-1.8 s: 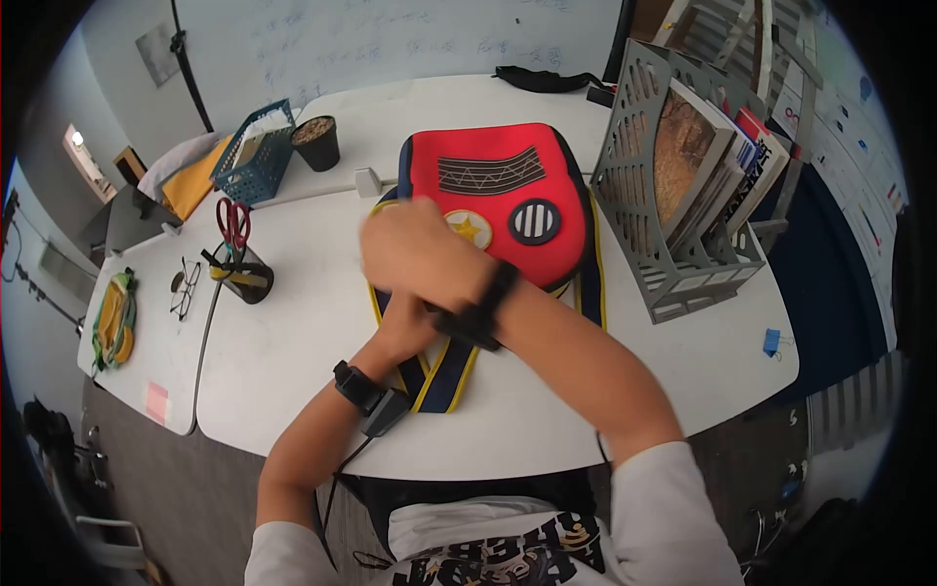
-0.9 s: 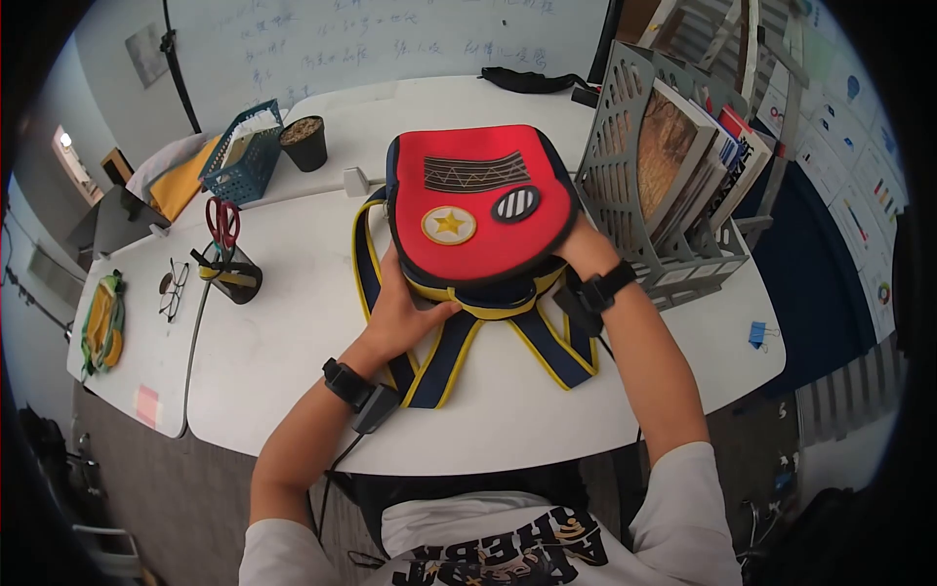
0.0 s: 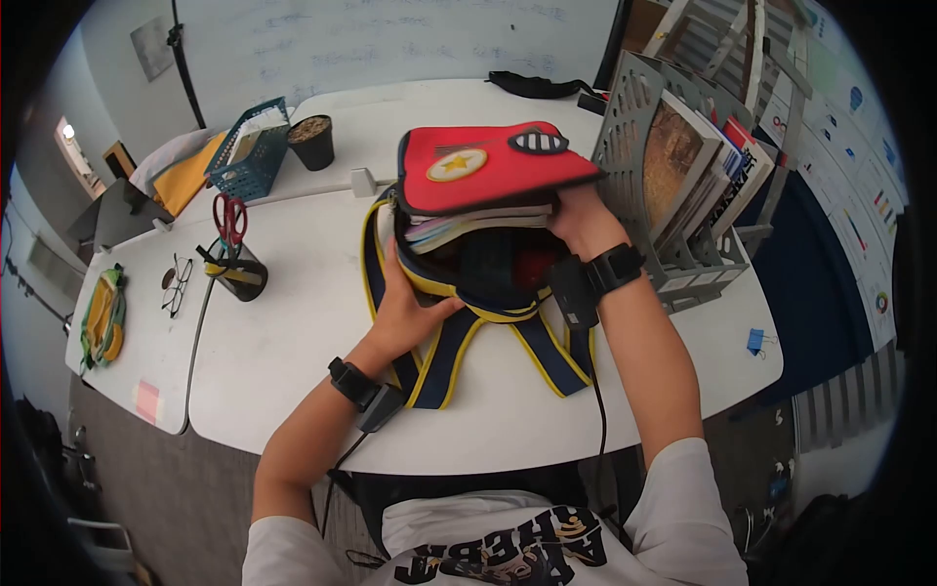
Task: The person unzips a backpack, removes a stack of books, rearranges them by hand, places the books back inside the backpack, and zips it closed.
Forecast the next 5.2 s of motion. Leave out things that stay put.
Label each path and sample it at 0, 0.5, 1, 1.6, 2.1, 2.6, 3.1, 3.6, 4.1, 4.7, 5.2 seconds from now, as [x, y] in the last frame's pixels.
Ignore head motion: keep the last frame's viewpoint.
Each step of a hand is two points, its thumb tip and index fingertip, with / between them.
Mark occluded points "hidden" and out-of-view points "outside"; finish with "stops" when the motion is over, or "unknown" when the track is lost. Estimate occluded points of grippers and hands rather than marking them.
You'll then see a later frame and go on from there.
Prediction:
red backpack with navy and yellow straps: [486, 217] [500, 193] [500, 208] [494, 139] stops
lavender spiral notebook bundle: [476, 218] [517, 279] [531, 389] [504, 282] [487, 305] [427, 286] [400, 241] [462, 313] [417, 312] [422, 318] [387, 335]
orange and blue book: hidden hidden hidden hidden hidden [516, 315] [516, 315] [526, 297] [506, 308] [594, 228] [457, 311]
purple and blue workbooks: [468, 234] [525, 378] [544, 489] [508, 378] [505, 400] stops
left hand: [462, 305]/[401, 233] [425, 279]/[389, 236] [423, 275]/[407, 257] [426, 264]/[427, 272] [463, 304]/[447, 272] [390, 273]/[404, 250] [348, 244]/[376, 234] [424, 306]/[429, 296] [381, 305]/[387, 289] [392, 310]/[396, 287] [401, 292]/[408, 294]
right hand: [539, 150]/[530, 147] [591, 270]/[564, 259] [612, 410]/[584, 377] [560, 313]/[542, 289] [514, 292]/[534, 286] [542, 283]/[546, 281] [538, 283]/[542, 272] [536, 304]/[537, 293] [516, 312]/[531, 283] [631, 230]/[612, 207] [547, 272]/[557, 263]

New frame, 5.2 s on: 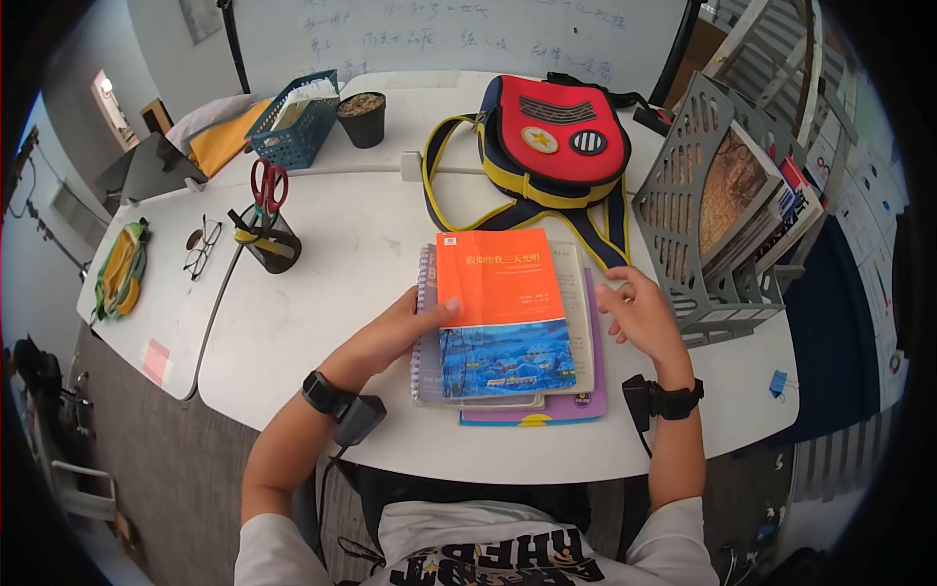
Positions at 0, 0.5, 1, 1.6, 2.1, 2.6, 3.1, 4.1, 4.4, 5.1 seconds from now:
lavender spiral notebook bundle: [426, 330] [439, 327] [452, 324] [450, 325] [482, 254] [558, 246] [566, 241] [559, 247] [558, 245] [619, 257]
orange and blue book: [502, 314] [477, 322] [524, 343] [519, 336] [558, 301] [568, 298] [565, 312] [550, 333] stops
purple and blue workbooks: [571, 398] [571, 398] [599, 350] [599, 352] [643, 220] [568, 208] [572, 208] [563, 217] [561, 210] [552, 220]
left hand: [450, 287]/[452, 289] [459, 301]/[458, 292] [504, 336]/[461, 306] [470, 301]/[443, 284] [525, 301]/[478, 214] [529, 310]/[505, 236] [521, 342]/[476, 214] [520, 351]/[484, 254] [522, 348]/[491, 249] [520, 346]/[503, 247]
right hand: [599, 287]/[607, 278] [555, 338]/[551, 313] [590, 284]/[571, 293] [573, 308]/[565, 283] [603, 314]/[616, 242] [585, 324]/[610, 251] [614, 331]/[612, 255] [619, 301]/[633, 238] [644, 279]/[650, 242] [646, 299]/[648, 262]

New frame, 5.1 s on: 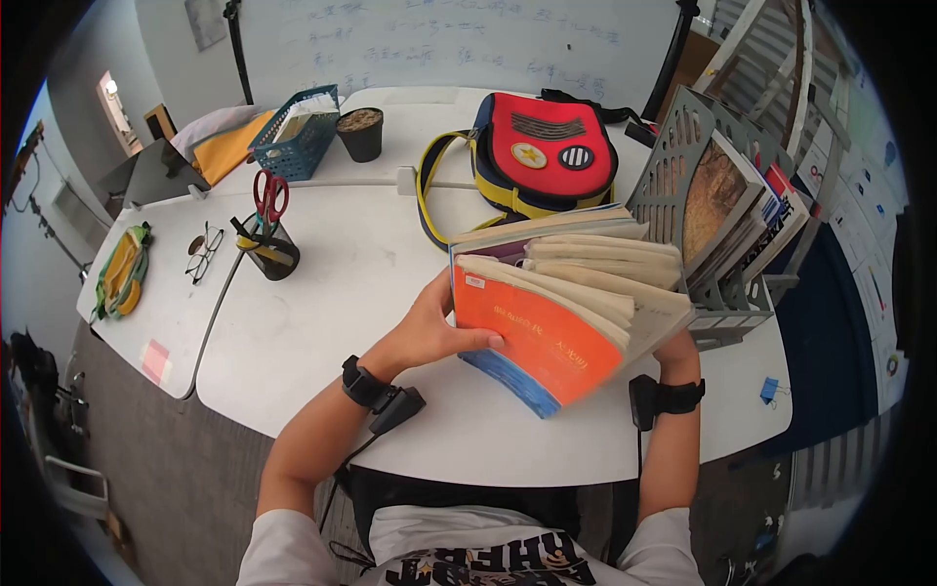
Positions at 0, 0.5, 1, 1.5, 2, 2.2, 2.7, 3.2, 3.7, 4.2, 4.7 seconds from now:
lavender spiral notebook bundle: [603, 267] [608, 259] [706, 221] [546, 234] [498, 195] [510, 209] [517, 218] [508, 212] [509, 218] [527, 255] [528, 247]
orange and blue book: [534, 334] [532, 320] [500, 318] [501, 322] [501, 298] [501, 309] [489, 343] [497, 331] [503, 300] [505, 332] [512, 318]
purple and blue workbooks: [534, 230] [533, 224] [577, 299] [569, 295] [525, 235] [538, 251] [563, 273] [626, 291] [761, 244] [556, 243] [552, 228]
left hand: [502, 348]/[488, 256] [500, 328]/[494, 262] [466, 319]/[477, 270] [468, 327]/[472, 250] [482, 306]/[462, 245] [481, 317]/[465, 245] [472, 350]/[475, 255] [472, 341]/[466, 245] [480, 311]/[476, 249] [478, 336]/[464, 240] [493, 337]/[476, 251]
right hand: [629, 306]/[633, 270] [619, 316]/[622, 264] [708, 277]/[739, 259] [583, 299]/[571, 279] [590, 291]/[601, 262] [624, 279]/[621, 254] [584, 310]/[611, 272] [664, 289]/[662, 255] [772, 295]/[793, 274] [586, 302]/[578, 267] [576, 341]/[589, 253]

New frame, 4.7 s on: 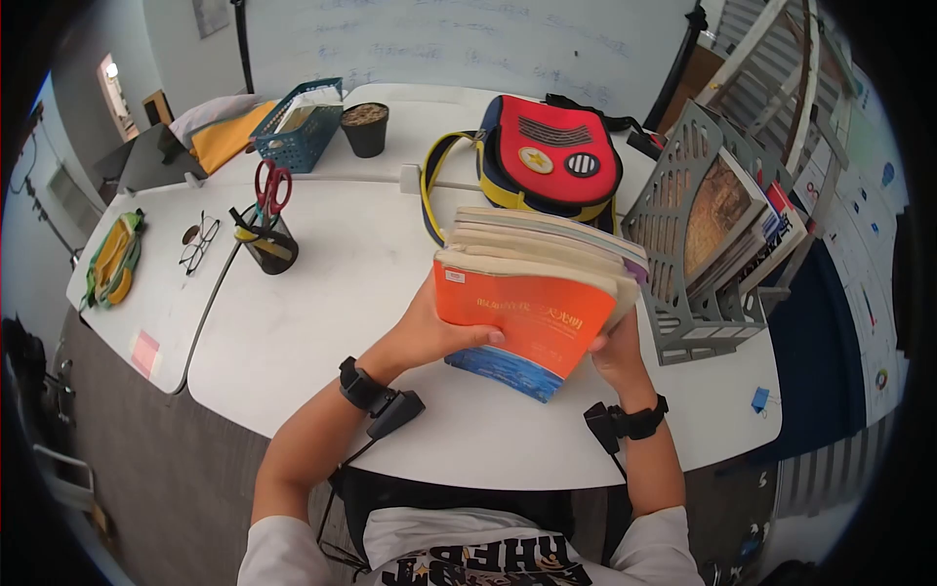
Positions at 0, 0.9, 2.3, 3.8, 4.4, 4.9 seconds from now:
red backpack with navy and yellow straps: [550, 158] [550, 158] [550, 158] [534, 146] [534, 161] [548, 169]
lavender spiral notebook bundle: [539, 252] [528, 248] [535, 238] hidden [551, 295] [537, 298]
orange and blue book: [520, 322] [519, 321] [527, 323] hidden [593, 246] [594, 258]
purple and blue workbooks: [564, 234] [544, 217] [560, 214] hidden [536, 305] [526, 317]
left hand: [501, 342]/[485, 253] [493, 351]/[485, 250] [503, 330]/[476, 225] [525, 194]/[539, 162] [523, 110]/[508, 114] [523, 113]/[508, 121]
right hand: [585, 347]/[595, 261] [553, 356]/[614, 264] [587, 297]/[596, 257] unknown

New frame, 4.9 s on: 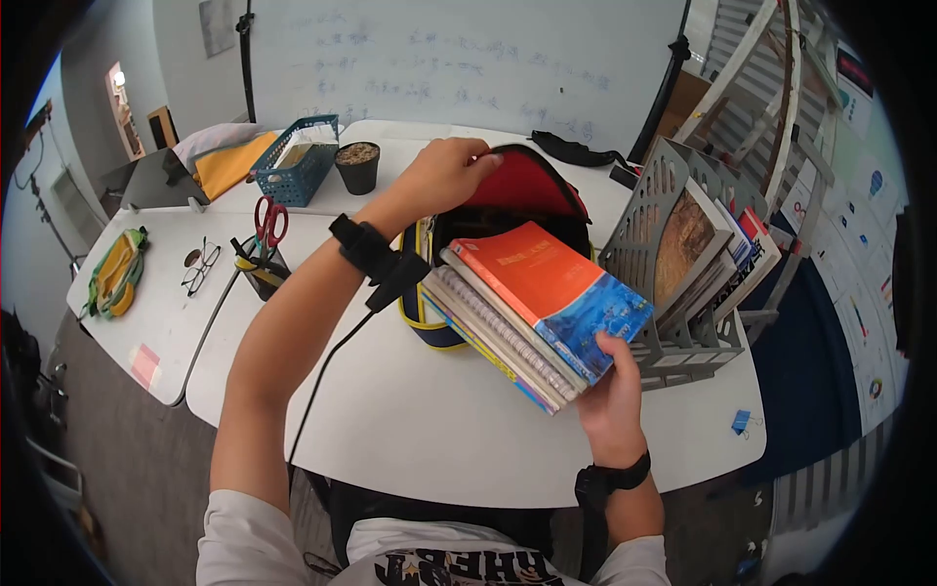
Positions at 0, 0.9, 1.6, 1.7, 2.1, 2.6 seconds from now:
red backpack with navy and yellow straps: [512, 212] [508, 259] [504, 260] [506, 264] [507, 267] [516, 268]
left hand: [492, 161]/[479, 168] [435, 250]/[440, 215] [445, 242]/[440, 224] [448, 242]/[450, 230] [422, 202]/[422, 229] [460, 215]/[452, 231]
right hand: [604, 332]/[585, 307] [525, 352]/[534, 337] [440, 265]/[442, 233] [442, 259]/[441, 230] [443, 212]/[447, 226] [478, 363]/[486, 360]

